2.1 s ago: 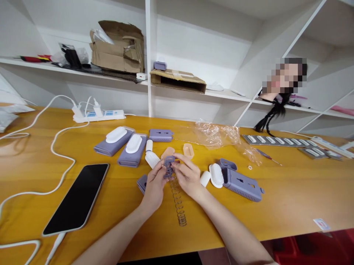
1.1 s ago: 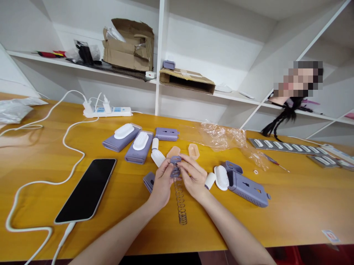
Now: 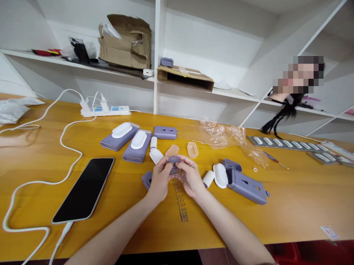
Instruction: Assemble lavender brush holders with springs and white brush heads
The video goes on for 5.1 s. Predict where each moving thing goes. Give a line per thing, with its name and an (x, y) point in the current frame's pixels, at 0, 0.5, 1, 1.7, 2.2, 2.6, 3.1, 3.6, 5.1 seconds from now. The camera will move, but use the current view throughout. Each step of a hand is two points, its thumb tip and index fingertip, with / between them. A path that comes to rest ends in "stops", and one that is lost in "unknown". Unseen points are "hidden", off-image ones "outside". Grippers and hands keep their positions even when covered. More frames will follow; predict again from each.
lavender insert with metal spring: (174, 169) (174, 169) (174, 168) (174, 169) (179, 165) (176, 160) (176, 162) (178, 165) (184, 172)
left hand: (175, 161)/(176, 163) (176, 164)/(177, 164) (176, 161)/(177, 160) (178, 164)/(179, 162) (176, 165)/(182, 156) (177, 165)/(181, 159) (175, 167)/(179, 160) (177, 169)/(177, 165) (181, 183)/(184, 170)
right hand: (176, 164)/(175, 158) (176, 166)/(176, 159) (176, 164)/(177, 157) (176, 167)/(177, 159) (181, 159)/(179, 152) (182, 161)/(179, 149) (180, 163)/(176, 158) (180, 174)/(174, 164) (188, 177)/(184, 172)

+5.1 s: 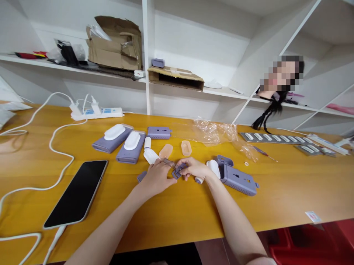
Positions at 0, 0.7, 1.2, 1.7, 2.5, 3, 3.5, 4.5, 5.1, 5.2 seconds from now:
lavender insert with metal spring: (177, 169) (196, 155) (200, 153) (204, 152) (199, 149) (189, 158) (185, 166) (180, 169) (182, 167) (183, 166)
ribbed lavender holder body: (240, 180) (240, 180) (240, 180) (211, 167) (164, 145) (147, 142) (135, 141) (161, 152) (146, 141) (134, 136)
left hand: (174, 179)/(177, 168) (220, 198)/(223, 190) (233, 187)/(239, 176) unknown
right hand: (181, 174)/(177, 169) (197, 160)/(194, 155) (199, 158)/(196, 152) (204, 158)/(200, 149) (202, 155)/(198, 147) (194, 161)/(189, 155) (189, 166)/(184, 161) (182, 169)/(179, 163) (185, 168)/(178, 160) (188, 167)/(181, 159)

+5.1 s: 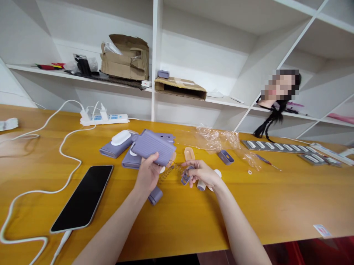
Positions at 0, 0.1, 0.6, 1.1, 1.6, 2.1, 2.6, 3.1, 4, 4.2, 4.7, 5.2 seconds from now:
lavender insert with metal spring: (186, 174) (187, 173) (207, 160) (207, 159) (210, 157) (224, 156) (209, 161) (223, 165) (193, 163) (193, 159) (177, 167) (178, 167)
ribbed lavender holder body: (154, 148) (144, 144) (156, 147) (156, 159) (180, 180) (191, 201) (188, 198) stops
lavender end cap: (225, 157) (225, 157) (225, 157) (225, 157) (225, 157) (225, 157) (225, 157) (224, 156) (169, 157) (183, 165) (179, 166) (175, 165)
left hand: (159, 152)/(155, 146) (152, 147)/(146, 142) (156, 150)/(148, 142) (153, 149)/(148, 146) (177, 169)/(173, 162) (187, 188)/(183, 185) (182, 178)/(179, 174) (177, 171)/(177, 169) (172, 159)/(170, 150) (183, 172)/(180, 155) (185, 174)/(179, 160) (175, 168)/(176, 161)
right hand: (189, 175)/(182, 167) (192, 174)/(185, 166) (209, 158)/(205, 151) (208, 154)/(206, 149) (212, 151)/(210, 149) (226, 153)/(227, 153) (209, 158)/(209, 157) (224, 162)/(223, 159) (194, 159)/(190, 155) (197, 154)/(197, 151) (184, 161)/(177, 158) (180, 163)/(175, 159)

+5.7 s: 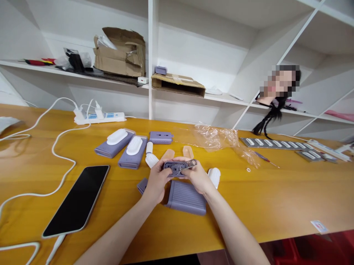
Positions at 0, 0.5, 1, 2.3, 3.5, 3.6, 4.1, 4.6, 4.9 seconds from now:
lavender insert with metal spring: (178, 167) (176, 169) (177, 167) (205, 144) hidden hidden hidden hidden hidden
ribbed lavender holder body: (188, 197) (188, 197) (188, 197) (181, 181) (168, 163) (169, 163) (167, 163) stops
lavender end cap: (175, 169) (175, 172) (175, 169) (208, 153) (195, 164) (193, 163) (193, 163) (193, 163) (195, 161)
left hand: (174, 170)/(174, 162) (173, 171)/(173, 164) (172, 169)/(173, 163) (168, 195)/(177, 164) (157, 171)/(167, 148) (158, 172)/(168, 149) (158, 174)/(166, 149) stops
right hand: (181, 171)/(173, 159) (179, 172)/(173, 161) (181, 167)/(175, 159) (212, 152)/(208, 144) (193, 160)/(190, 154) (191, 160)/(188, 155) (192, 158)/(189, 153) (192, 157)/(188, 152) (194, 155)/(189, 150)

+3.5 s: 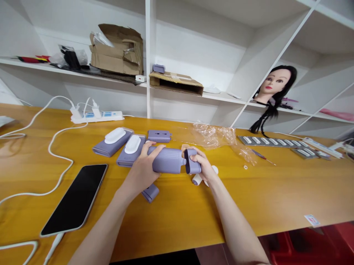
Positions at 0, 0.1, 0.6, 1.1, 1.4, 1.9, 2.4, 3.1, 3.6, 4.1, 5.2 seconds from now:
lavender end cap: (192, 161) (191, 161) (190, 160) (191, 161) (193, 159) (191, 161) (189, 161) (189, 162) (188, 161) (184, 163) (187, 162)
left hand: (155, 169)/(165, 146) (156, 170)/(166, 147) (157, 172)/(164, 147) (157, 171)/(162, 146) (157, 171)/(162, 146) (158, 173)/(165, 148) (156, 172)/(164, 147) (163, 160)/(155, 139) (161, 158)/(153, 147) (160, 159)/(154, 148) (166, 163)/(159, 152)
right hand: (191, 158)/(188, 152) (189, 157)/(186, 153) (190, 156)/(187, 151) (190, 155)/(186, 150) (192, 153)/(187, 148) (189, 155)/(185, 151) (188, 156)/(185, 152) (180, 161)/(183, 152) (179, 166)/(183, 152) (178, 164)/(181, 152) (186, 151)/(182, 151)

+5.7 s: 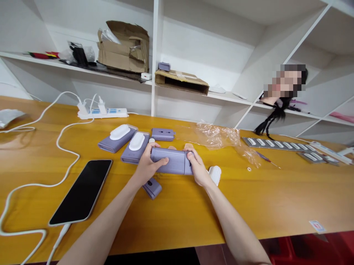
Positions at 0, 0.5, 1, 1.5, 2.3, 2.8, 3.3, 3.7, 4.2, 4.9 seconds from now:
ribbed lavender holder body: (169, 161) (170, 162) (170, 163) (171, 163) (171, 157) (174, 154) (169, 156) (168, 157) (167, 158) (183, 157)
lavender end cap: (189, 163) (190, 163) (189, 164) (190, 165) (193, 155) (195, 156) (191, 158) (189, 159) (188, 159) (200, 155)
left hand: (167, 158)/(160, 148) (167, 158)/(161, 148) (169, 160)/(162, 149) (168, 160)/(162, 149) (167, 162)/(158, 141) (162, 151)/(159, 140) (163, 153)/(156, 141) (165, 156)/(157, 143) (164, 156)/(156, 143) (163, 154)/(164, 141)
right hand: (188, 152)/(183, 152) (191, 151)/(185, 152) (192, 152)/(186, 153) (193, 153)/(186, 154) (200, 145)/(187, 144) (194, 161)/(194, 146) (181, 172)/(197, 137) (176, 173)/(192, 139) (175, 173)/(190, 141) (197, 151)/(197, 144)

